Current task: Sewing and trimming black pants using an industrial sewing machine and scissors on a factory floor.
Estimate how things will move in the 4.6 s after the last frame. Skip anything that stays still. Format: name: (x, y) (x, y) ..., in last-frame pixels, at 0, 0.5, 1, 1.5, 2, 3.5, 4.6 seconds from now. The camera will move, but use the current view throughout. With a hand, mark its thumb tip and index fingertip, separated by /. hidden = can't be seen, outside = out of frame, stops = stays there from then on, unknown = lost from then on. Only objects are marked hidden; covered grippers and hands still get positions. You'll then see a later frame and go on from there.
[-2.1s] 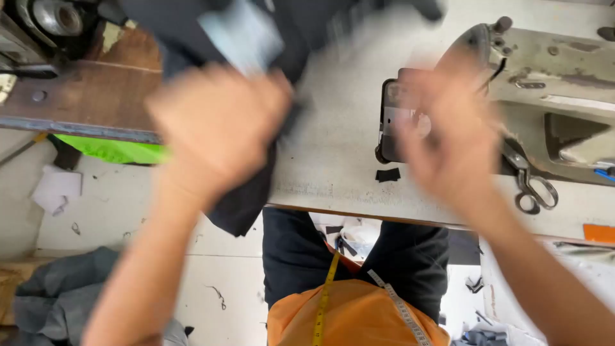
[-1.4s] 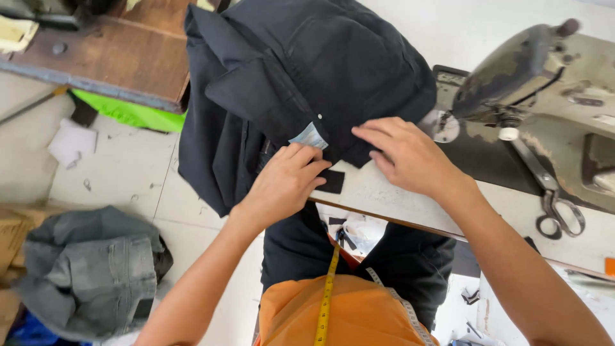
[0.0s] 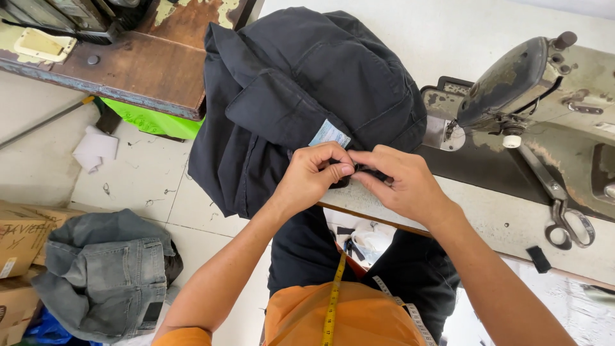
black pants: (300, 106) (301, 108) (311, 109) (306, 110) (314, 113) (304, 126) (312, 124)
large metal scissors: (554, 190) (554, 190) (554, 190) (554, 190) (554, 190) (426, 192) (429, 199)
left hand: (353, 165)/(353, 168) (346, 149)/(349, 155) (363, 155)/(364, 159) (360, 156)/(355, 165) (370, 165)/(365, 170) (367, 176)/(372, 178) (366, 175)/(372, 180)
right hand: (357, 172)/(348, 156) (357, 175)/(362, 186) (369, 195)/(384, 151) (354, 181)/(369, 194) (374, 184)/(384, 193) (384, 195)/(388, 191) (380, 200)/(379, 192)

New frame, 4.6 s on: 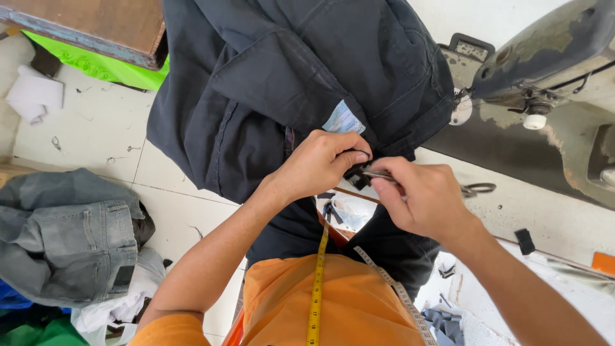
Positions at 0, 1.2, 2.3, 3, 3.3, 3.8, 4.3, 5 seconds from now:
black pants: (303, 85) (324, 78) (290, 74) (285, 63) (275, 53) (282, 42) (302, 42) (330, 40)
large metal scissors: (437, 185) (567, 185) stops
left hand: (364, 152)/(370, 157) (346, 162)/(353, 126) (300, 177)/(302, 160) (288, 179)/(294, 178) (311, 167)/(311, 149) (410, 112)/(414, 101) (347, 127)/(340, 23) (429, 120)/(500, 78)
right hand: (378, 181)/(377, 170) (431, 166)/(433, 124) (383, 164)/(374, 147) (363, 181)/(361, 178) (358, 172)/(362, 155) (423, 112)/(405, 118) (400, 117)/(396, 110) (454, 133)/(444, 132)

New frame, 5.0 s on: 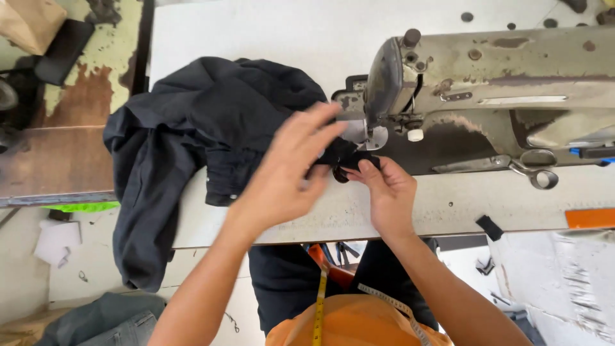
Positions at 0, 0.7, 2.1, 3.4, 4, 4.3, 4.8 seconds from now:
left hand: (323, 167)/(348, 122) (349, 159)/(352, 153) (365, 156)/(363, 158) (369, 182)/(371, 179) (357, 175)/(361, 174) (360, 181)/(362, 177) (361, 181)/(358, 180)
right hand: (364, 161)/(356, 163) (362, 162)/(363, 151) (366, 169)/(362, 164) (370, 177)/(364, 175) (364, 182)/(362, 179) (372, 171)/(364, 178) (361, 179)/(358, 175)

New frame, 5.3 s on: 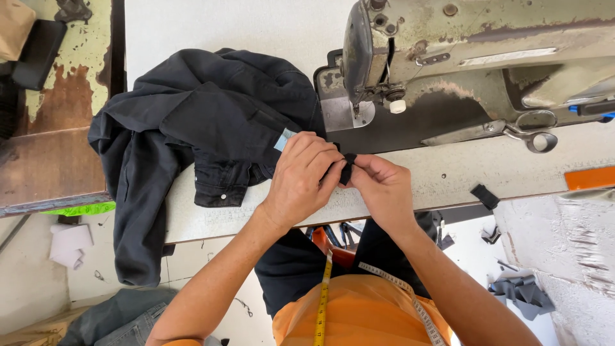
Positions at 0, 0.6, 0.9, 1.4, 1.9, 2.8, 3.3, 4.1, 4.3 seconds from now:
black pants: (204, 135) (206, 133) (207, 127) (209, 127) (210, 122) (214, 116) (214, 115) (220, 110) (222, 106)
left hand: (345, 160)/(342, 159) (339, 158)/(354, 139) (342, 157)/(347, 159) (351, 137)/(351, 140) (351, 139)/(349, 141) (351, 137)/(348, 129) (351, 138)/(345, 138) (351, 121)/(346, 128) (350, 121)/(344, 127)
right hand: (347, 166)/(341, 161) (346, 167)/(341, 166) (345, 169)/(339, 166) (360, 155)/(358, 156) (368, 119)/(369, 119) (364, 142)/(360, 145) (368, 145)/(364, 145) (370, 160)/(360, 141) (363, 159)/(357, 138)

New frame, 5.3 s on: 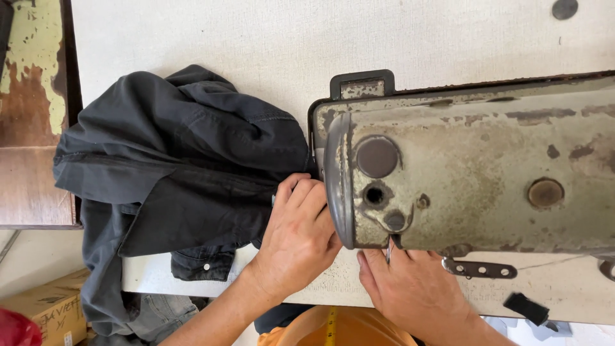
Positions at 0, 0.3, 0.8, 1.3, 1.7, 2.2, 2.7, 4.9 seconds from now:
black pants: (183, 175) (182, 172) (180, 175) (181, 178) (182, 183) (183, 183) (174, 181) (160, 161)
left hand: (333, 216)/(331, 221) (322, 208)/(337, 209) (326, 208)/(335, 213) (341, 215)/(335, 222) (347, 215)/(341, 221) (349, 215)/(340, 222) (341, 214)/(337, 218) (348, 215)/(365, 199)
right hand: (360, 258)/(372, 256) (359, 256)/(370, 240) (361, 259)/(372, 259) (364, 279)/(362, 255) (359, 280)/(360, 249) (343, 287)/(352, 245) (336, 275)/(348, 234) (412, 148)/(411, 139)

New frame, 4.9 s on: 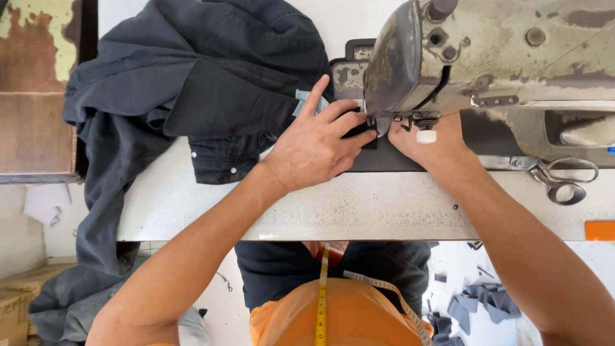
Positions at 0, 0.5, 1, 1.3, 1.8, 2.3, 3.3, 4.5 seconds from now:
black pants: (197, 91) (194, 95) (197, 97) (197, 101) (192, 105) (189, 105) (194, 106) (208, 105)
left hand: (358, 152)/(374, 136) (361, 150)/(376, 134) (359, 155)/(375, 144) (353, 142)/(367, 133) (365, 134)/(358, 136) (360, 126)/(353, 130) (364, 128)/(357, 119) (361, 149)/(356, 145)

